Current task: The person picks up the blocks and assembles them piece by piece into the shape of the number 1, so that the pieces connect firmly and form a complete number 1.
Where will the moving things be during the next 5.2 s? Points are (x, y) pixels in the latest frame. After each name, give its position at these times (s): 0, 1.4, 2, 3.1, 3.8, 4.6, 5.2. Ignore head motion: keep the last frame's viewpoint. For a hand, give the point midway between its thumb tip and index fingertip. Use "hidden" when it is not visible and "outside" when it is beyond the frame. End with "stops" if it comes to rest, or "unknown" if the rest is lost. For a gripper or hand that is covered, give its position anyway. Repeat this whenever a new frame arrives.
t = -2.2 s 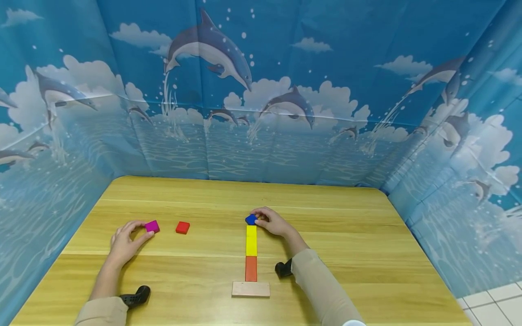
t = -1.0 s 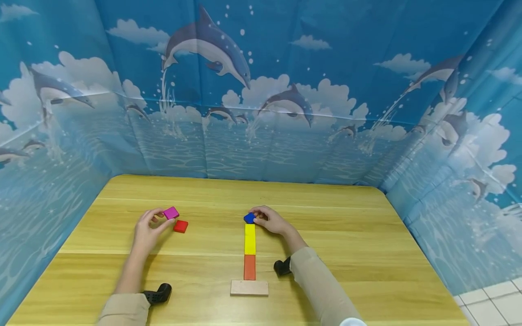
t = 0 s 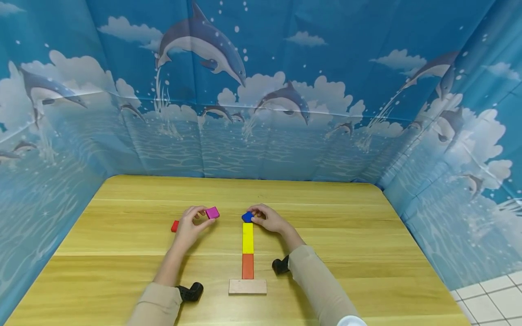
magenta square block: (212, 213) (236, 218) stops
left hand: (220, 216) (244, 220) (246, 222) (246, 221) (246, 221) (235, 216) (214, 216)

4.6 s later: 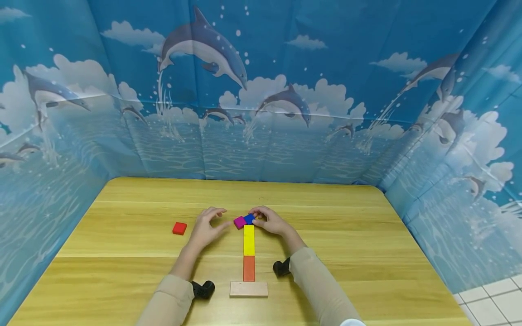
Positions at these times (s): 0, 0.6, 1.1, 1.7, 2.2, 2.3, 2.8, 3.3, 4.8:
red square block: (179, 228) (179, 228) (179, 228) (179, 228) (179, 228) (180, 228) (181, 227) (181, 227) (217, 225)
left hand: (236, 218) (216, 218) (199, 222) (189, 225) (188, 226) (188, 227) (187, 227) (187, 228) (224, 227)

